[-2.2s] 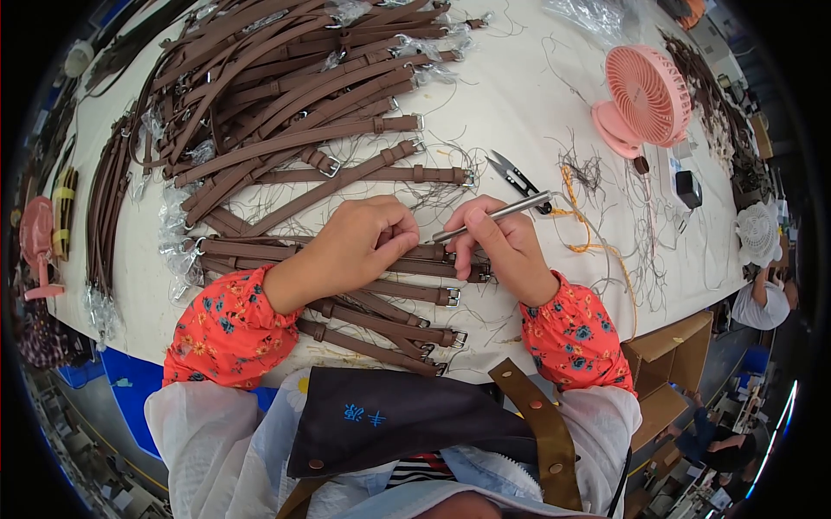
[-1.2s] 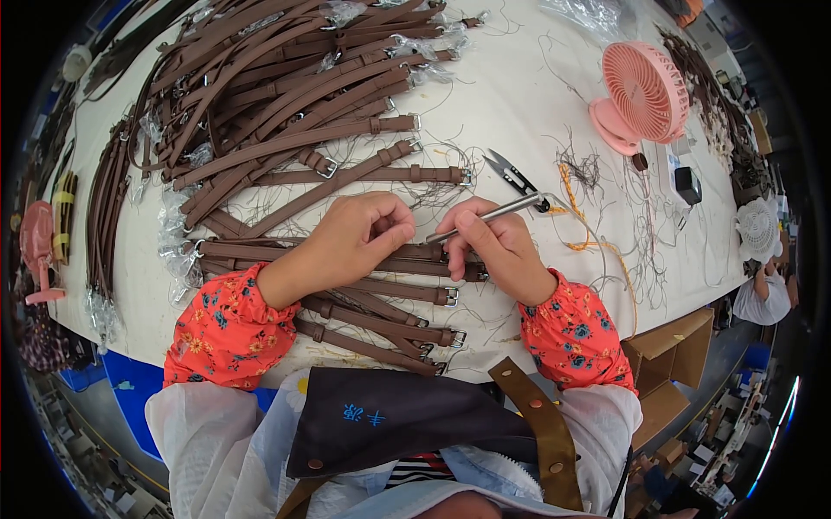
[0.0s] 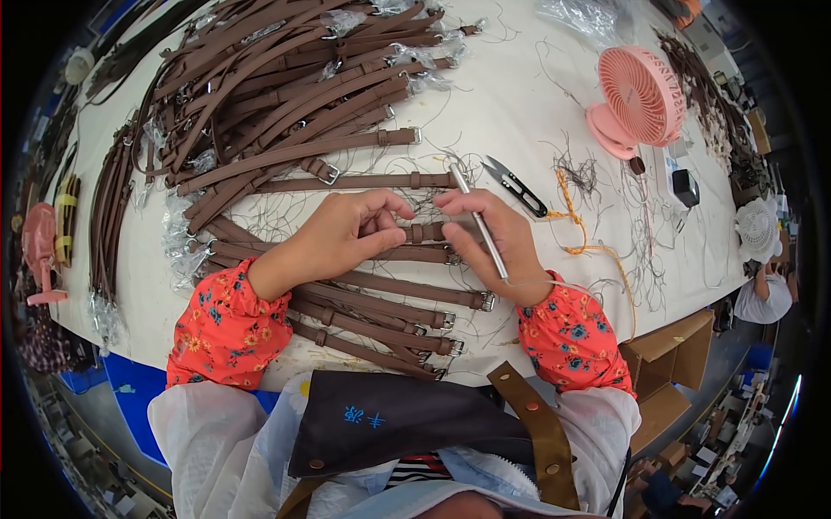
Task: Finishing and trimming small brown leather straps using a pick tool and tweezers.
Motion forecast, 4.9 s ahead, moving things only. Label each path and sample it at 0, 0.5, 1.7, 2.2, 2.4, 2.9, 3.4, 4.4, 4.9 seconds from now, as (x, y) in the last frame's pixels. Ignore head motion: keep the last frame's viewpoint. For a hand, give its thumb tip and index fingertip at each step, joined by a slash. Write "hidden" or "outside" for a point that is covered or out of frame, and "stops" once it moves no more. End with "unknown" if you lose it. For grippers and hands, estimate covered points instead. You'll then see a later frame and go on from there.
silver metal pick tool: (479, 223) (467, 238) (482, 226) (495, 219) stops
brown leather buckle strap: (410, 234) (399, 245) (426, 243) (419, 240) (420, 241) (421, 240) (421, 240) (420, 240) (406, 240)
left hand: (403, 238)/(403, 232) (378, 249)/(375, 239) (414, 238)/(417, 233) (405, 237)/(404, 235) (406, 237)/(405, 236) (407, 239)/(406, 238) (407, 240)/(403, 240) (406, 245)/(402, 243) (408, 248)/(406, 231)
right hand: (454, 226)/(453, 203) (437, 252)/(438, 230) (454, 223)/(449, 207) (475, 212)/(456, 232) (468, 216)/(453, 236) (466, 216)/(452, 239) (467, 213)/(451, 232) stops

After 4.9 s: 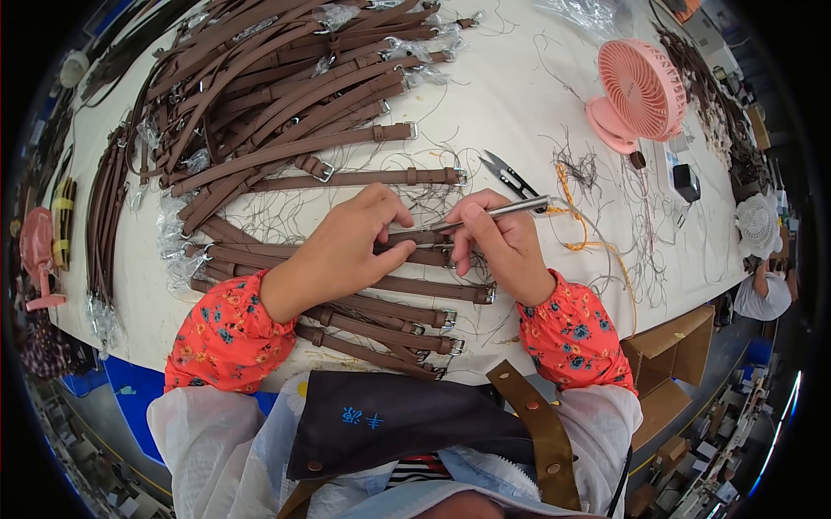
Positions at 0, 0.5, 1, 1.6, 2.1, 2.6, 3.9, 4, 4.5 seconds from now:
left hand: (405, 245)/(402, 228) (400, 232)/(399, 222) (402, 246)/(397, 229) (392, 235)/(399, 228) (404, 236)/(404, 226) (394, 235)/(394, 225) (395, 242)/(386, 230) (392, 239)/(381, 231) (402, 256)/(398, 230)
right hand: (469, 205)/(448, 228) (466, 206)/(447, 226) (474, 204)/(451, 228) (472, 202)/(450, 221) (472, 202)/(449, 224) (472, 202)/(449, 223) (479, 203)/(454, 205) (481, 203)/(455, 203) (486, 199)/(457, 209)

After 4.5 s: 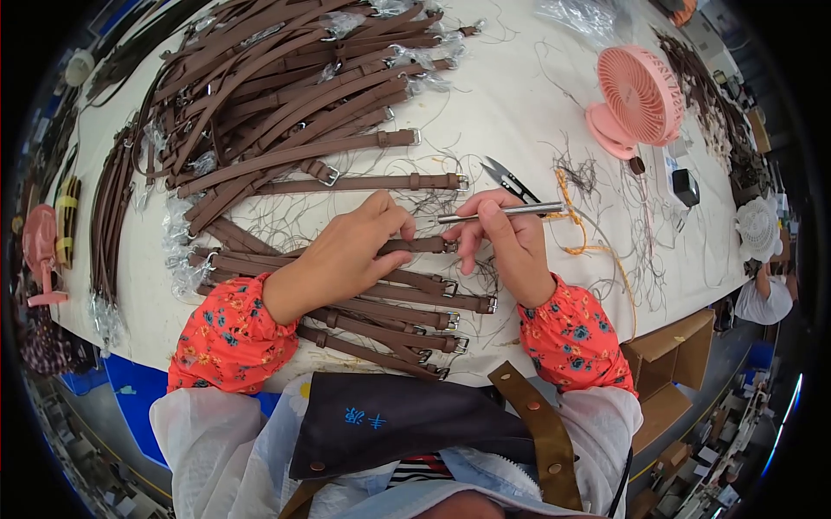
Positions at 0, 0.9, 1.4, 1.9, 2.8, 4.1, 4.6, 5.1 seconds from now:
silver metal pick tool: (504, 211) (486, 226) (487, 226) (487, 226) (489, 223) (487, 225) stops
left hand: (405, 260)/(402, 234) (400, 256)/(397, 234) (399, 256)/(397, 232) (401, 255)/(398, 231) (410, 241)/(404, 235) (404, 235)/(397, 230) unknown
right hand: (487, 204)/(460, 213) (462, 223)/(446, 242) unknown

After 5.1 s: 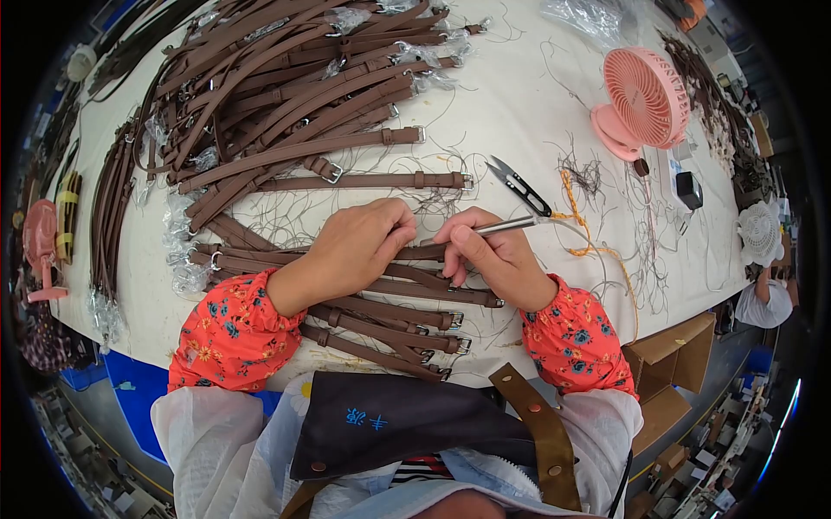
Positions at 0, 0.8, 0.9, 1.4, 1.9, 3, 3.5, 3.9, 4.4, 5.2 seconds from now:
silver metal pick tool: (490, 230) (494, 230) (492, 229) (476, 229) (476, 234) (465, 240) (472, 233) (480, 205) (476, 215) (508, 208)
brown leather buckle strap: (400, 271) (400, 271) (400, 271) (400, 271) (400, 271) (400, 271) (400, 271) (411, 321) (368, 275) (368, 275)
brown leather buckle strap: (410, 254) (406, 244) (405, 247) (404, 235) (409, 247) (403, 251) (386, 233) (416, 326) (393, 251) (393, 251)
brown leather buckle strap: (364, 182) (364, 182) (364, 182) (364, 182) (364, 182) (364, 182) (364, 182) (365, 190) (314, 200) (314, 205)
left hand: (407, 233)/(400, 227) (400, 248)/(398, 226) (396, 254)/(394, 231) (397, 244)/(404, 222) (394, 246)/(402, 237) (401, 235)/(400, 243) (364, 208)/(376, 183) (397, 314)/(385, 306) (423, 235)/(429, 204) (422, 213)/(419, 215)

